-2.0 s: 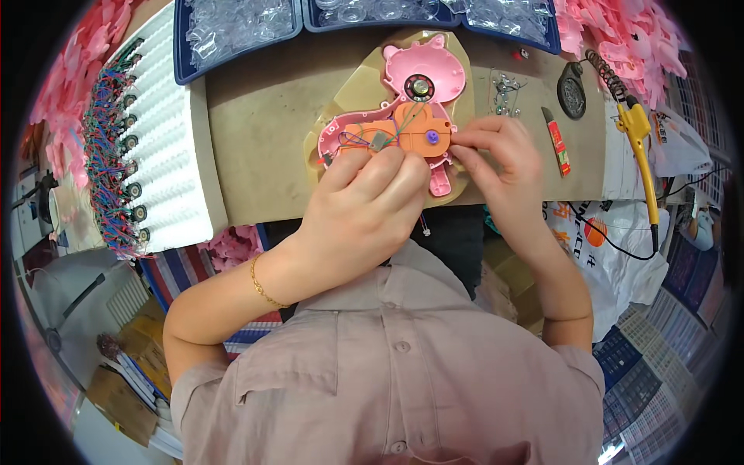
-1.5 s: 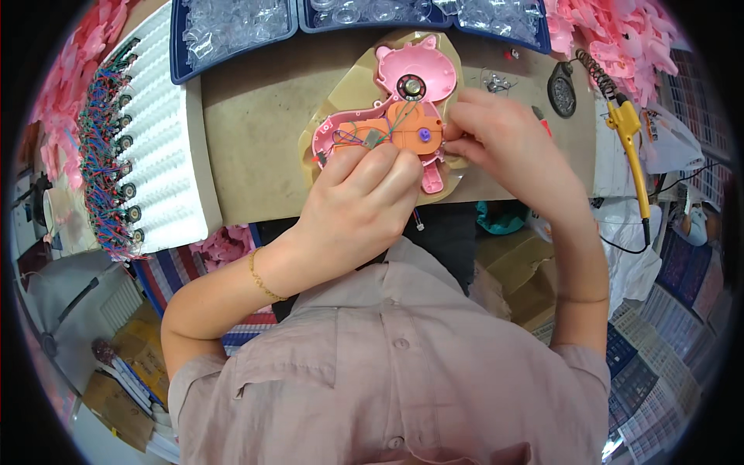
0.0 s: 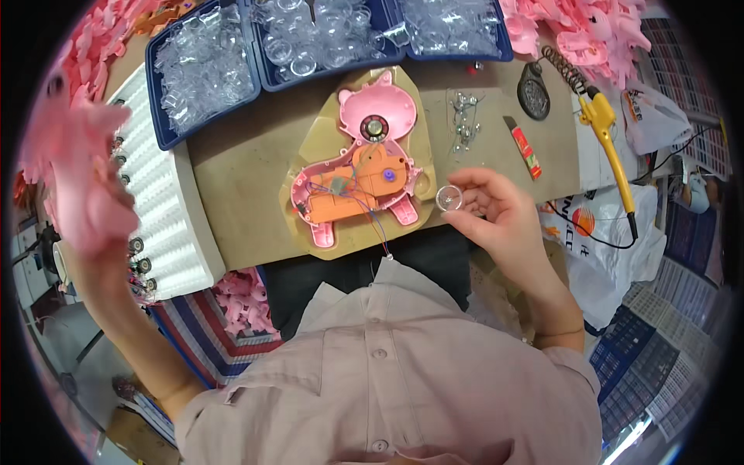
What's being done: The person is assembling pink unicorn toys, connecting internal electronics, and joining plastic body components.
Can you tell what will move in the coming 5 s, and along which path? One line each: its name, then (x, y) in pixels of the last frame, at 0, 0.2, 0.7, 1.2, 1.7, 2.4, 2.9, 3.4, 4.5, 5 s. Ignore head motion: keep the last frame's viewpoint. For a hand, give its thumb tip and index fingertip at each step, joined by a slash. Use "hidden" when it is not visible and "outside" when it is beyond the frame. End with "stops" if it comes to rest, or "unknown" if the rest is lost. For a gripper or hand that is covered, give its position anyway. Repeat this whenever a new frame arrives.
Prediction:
pink unicorn shell half with blue lever: (79, 163) (171, 194) (232, 190) (280, 174) (321, 173) (330, 174) (393, 176) (382, 164) (345, 186) (364, 177)
clear plastic dome: (449, 199) (426, 190) (416, 185) hidden hidden hidden hidden hidden hidden hidden
wire lead with white connector: (388, 256) (388, 256) (388, 256) (362, 225) (329, 212) (338, 206) hidden hidden hidden hidden
left hand: (67, 153)/(91, 123) (168, 233)/(184, 200) (216, 232)/(242, 194) (297, 217)/(287, 179) (335, 226)/(319, 196) (338, 228)/(320, 189) (345, 218)/(354, 199) (350, 225)/(353, 194) (309, 241)/(299, 217) (361, 223)/(365, 128)
right hand: (454, 199)/(451, 170) (426, 208)/(433, 180) (441, 210)/(430, 181) (377, 231)/(367, 222) (350, 212)/(346, 201) (362, 209)/(364, 202) (389, 227)/(344, 151) (379, 198)/(350, 154) (391, 210)/(323, 168) (420, 204)/(417, 180)

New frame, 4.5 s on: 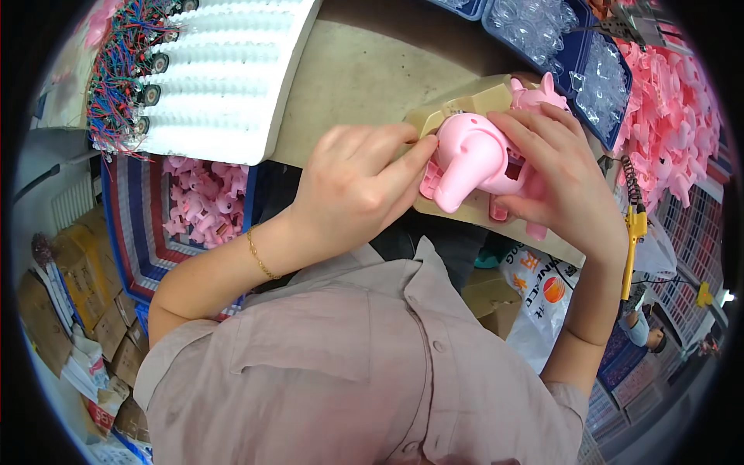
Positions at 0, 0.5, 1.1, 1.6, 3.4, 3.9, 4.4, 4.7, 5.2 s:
pink unicorn shell half with blue lever: (494, 151) (511, 155) (497, 147) (500, 154) (506, 151) stops
pneumatic screwdriver with blue tube: hidden hidden hidden hidden hidden hidden (712, 148) (705, 142) (724, 239)
left hand: (410, 174)/(430, 145) (494, 194)/(560, 130) (476, 189)/(541, 149) (479, 189)/(533, 150) (508, 181)/(534, 144) (537, 179)/(554, 118) (525, 167)/(551, 119) (529, 167)/(554, 119) (505, 150)/(544, 114)
right hand: (511, 198)/(495, 123) (541, 210)/(550, 191) (526, 220)/(529, 203) (534, 198)/(533, 189) unknown

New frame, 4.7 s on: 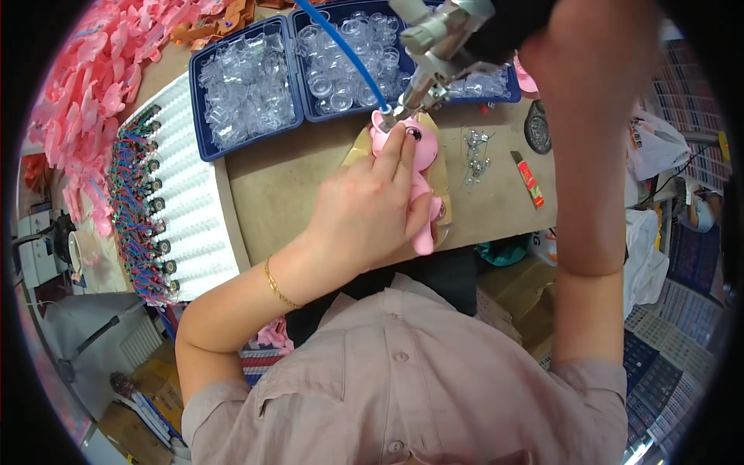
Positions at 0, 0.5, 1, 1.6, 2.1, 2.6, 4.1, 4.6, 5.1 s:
pneumatic screwdriver with blue tube: (453, 41) (560, 121) (616, 174) (515, 277) (530, 54) (417, 96) hidden hidden (280, 136)
left hand: (414, 193)/(408, 139) (390, 192)/(398, 141) (397, 185)/(399, 143) (393, 187)/(403, 139) (269, 70)/(264, 70) (274, 64)/(267, 70) (331, 291)/(328, 281) (365, 293)/(365, 294) (358, 269)/(336, 202)

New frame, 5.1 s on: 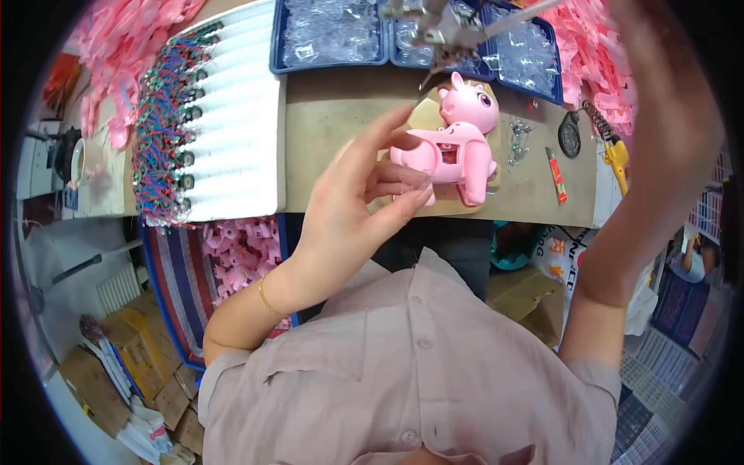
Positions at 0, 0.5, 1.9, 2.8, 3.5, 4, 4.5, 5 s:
pink unicorn shell half with speaker: (451, 153) (451, 153) (451, 153) (407, 217) (378, 158) (389, 157) (365, 183) (416, 249)
pink unicorn shell half with blue lever: (456, 143) (456, 143) (456, 143) (418, 228) (395, 174) (405, 171) (376, 218) (397, 218)
clear plastic dome: hidden hidden hidden (360, 173) (315, 133) (328, 139) (315, 196) (379, 274)
small clear plastic insert: (423, 181) (438, 150) hidden hidden hidden hidden hidden hidden
small clear plastic insert: hidden hidden hidden hidden (419, 182) (418, 202) hidden hidden
left hand: (428, 193)/(419, 126) (420, 178)/(428, 118) (418, 190)/(432, 150) (374, 226)/(397, 206) (404, 205)/(386, 141) (418, 223)/(378, 136) (377, 254)/(351, 195) (399, 224)/(392, 192)

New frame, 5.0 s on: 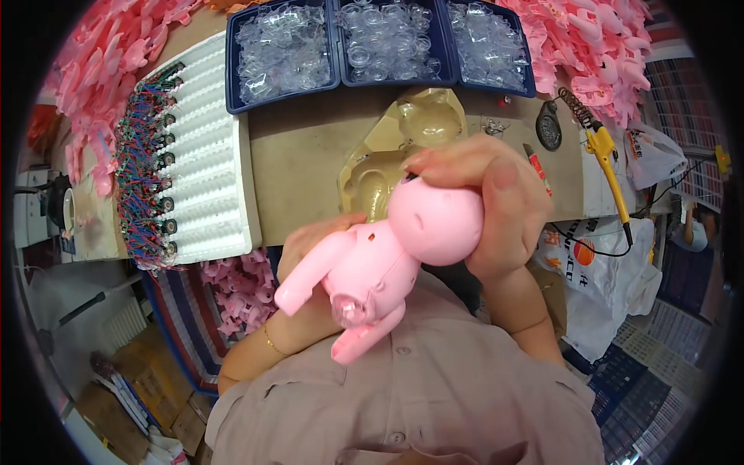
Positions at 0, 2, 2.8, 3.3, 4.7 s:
pink unicorn shell half with speaker: (389, 277) (245, 310) hidden hidden hidden
pink unicorn shell half with blue lever: (370, 246) (242, 309) hidden hidden hidden
orange gearbox: hidden hidden hidden outside (304, 178)
left hand: (374, 251)/(365, 218) (251, 327)/(246, 316) outside outside (280, 183)/(285, 160)

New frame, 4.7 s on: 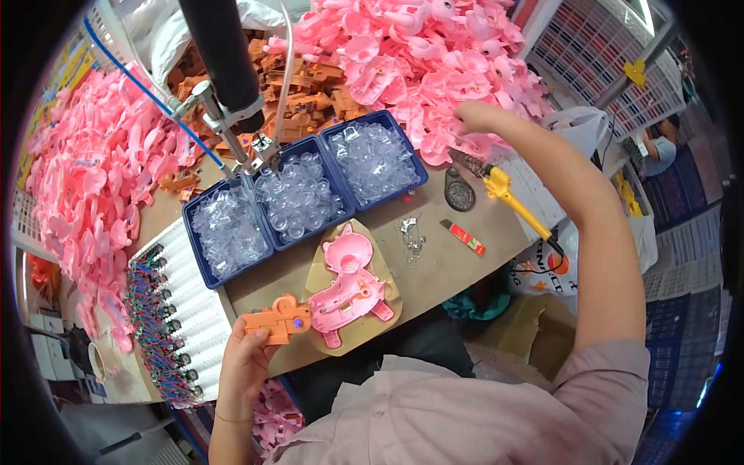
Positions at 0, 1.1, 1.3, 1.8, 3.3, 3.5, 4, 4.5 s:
orange gearbox: (277, 321) (294, 341) (319, 324) (362, 332) (341, 304) stops
multicolored wire harness: hidden hidden hidden hidden (138, 269) (191, 293) (301, 321) (283, 310)
left hand: (261, 329)/(261, 311) (290, 342)/(298, 327) (327, 343)/(312, 315) (360, 348)/(351, 319) (122, 271)/(122, 261) (177, 322)/(177, 314) (303, 342)/(303, 329) (283, 332)/(288, 318)
right hand: (464, 128)/(464, 120) (336, 344)/(329, 334) (345, 318)/(344, 303) (388, 325)/(369, 298) (382, 295)/(369, 294) (339, 351)/(329, 348) (308, 324)/(300, 311) (329, 321)/(322, 305)

